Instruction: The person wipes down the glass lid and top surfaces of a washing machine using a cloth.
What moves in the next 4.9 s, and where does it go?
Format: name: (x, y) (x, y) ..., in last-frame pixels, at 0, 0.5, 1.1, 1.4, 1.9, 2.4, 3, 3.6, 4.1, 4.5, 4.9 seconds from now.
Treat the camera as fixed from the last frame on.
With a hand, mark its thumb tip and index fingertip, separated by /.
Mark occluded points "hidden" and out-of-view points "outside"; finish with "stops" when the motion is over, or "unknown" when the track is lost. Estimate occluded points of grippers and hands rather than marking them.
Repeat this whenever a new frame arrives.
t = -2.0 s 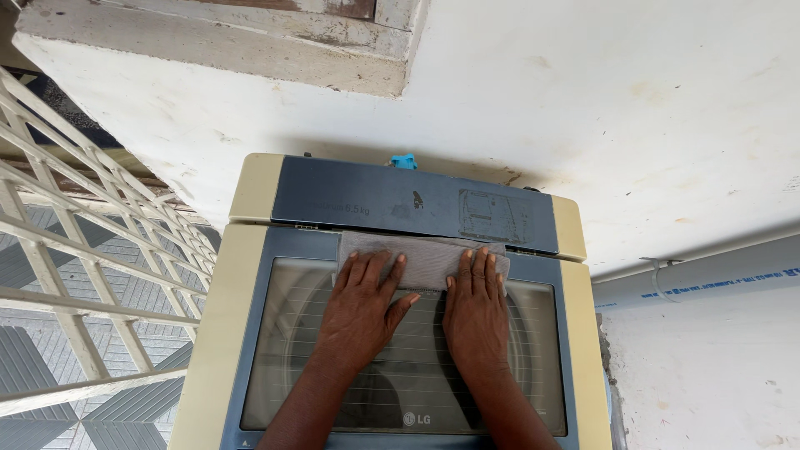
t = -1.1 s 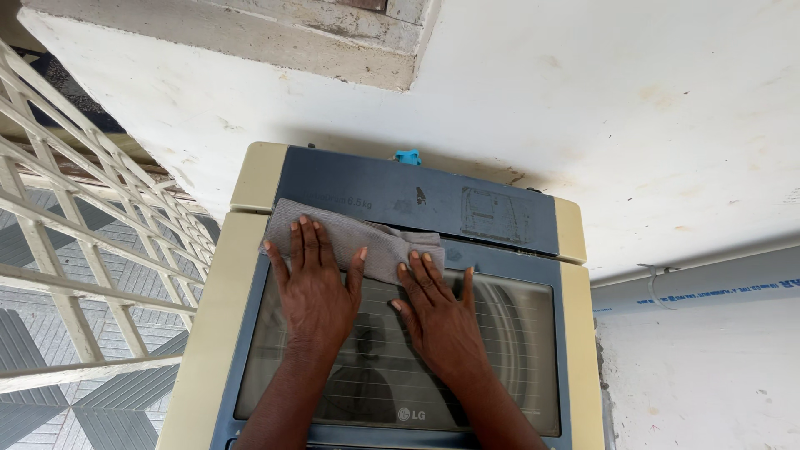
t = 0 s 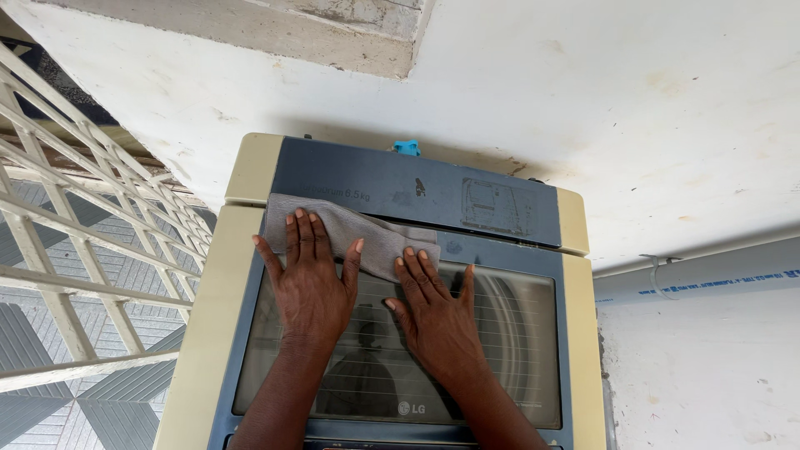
grey cleaning cloth: (354, 238) (370, 233) (383, 234) (385, 236) (389, 239) (397, 257) (404, 245) (393, 242) (397, 240) (393, 249) (411, 237)
left hand: (356, 244)/(310, 220) (366, 242)/(319, 216) (372, 248)/(332, 216) (390, 254)/(362, 227) (393, 253)/(359, 218) (371, 244)/(354, 248) (382, 248)/(364, 226) (376, 245)/(352, 218) (385, 253)/(359, 214) (369, 245)/(344, 233) (394, 267)/(377, 225)
right hand: (394, 299)/(409, 259) (412, 295)/(425, 259) (417, 283)/(443, 248) (422, 284)/(441, 263) (428, 279)/(440, 248) (439, 288)/(442, 277) (429, 282)/(429, 258) (427, 280)/(432, 251) (437, 272)/(454, 242) (417, 291)/(422, 263) (431, 278)/(450, 247)

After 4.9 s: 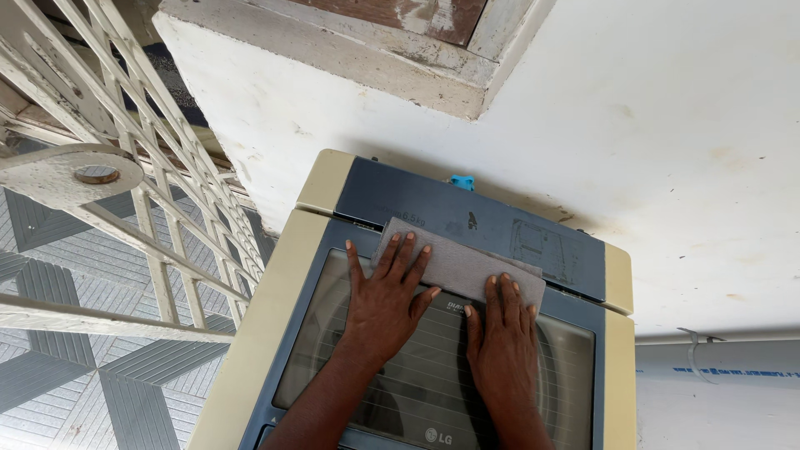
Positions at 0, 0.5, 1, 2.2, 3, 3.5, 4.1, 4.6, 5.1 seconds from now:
grey cleaning cloth: (458, 266) (462, 268) (427, 260) (420, 263) (442, 266) (443, 266) (429, 301) (432, 291) (426, 297)
left hand: (438, 292)/(427, 249) (436, 296)/(423, 252) (416, 270)/(379, 236) (413, 269)/(378, 241) (429, 279)/(403, 244) (427, 280)/(404, 243) (415, 266)/(394, 301) (411, 262)/(396, 283) (410, 273)/(395, 276)
right hand: (470, 309)/(493, 282) (464, 311)/(493, 282) (445, 319)/(463, 286) (435, 320)/(454, 290) (453, 315)/(475, 285) (453, 316)/(473, 284) (437, 328)/(451, 319) (448, 317)/(455, 297) (446, 314)/(454, 301)

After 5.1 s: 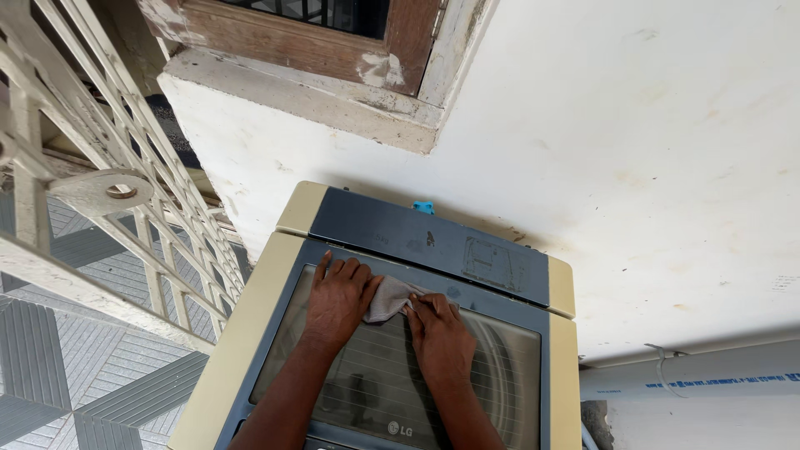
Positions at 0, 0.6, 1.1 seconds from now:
grey cleaning cloth: (390, 297) (389, 305) (392, 392)
left hand: (377, 278)/(364, 281) (368, 297)/(363, 284) (352, 383)/(342, 371)
right hand: (406, 310)/(414, 300) (414, 318)/(418, 306) (427, 419)/(430, 400)

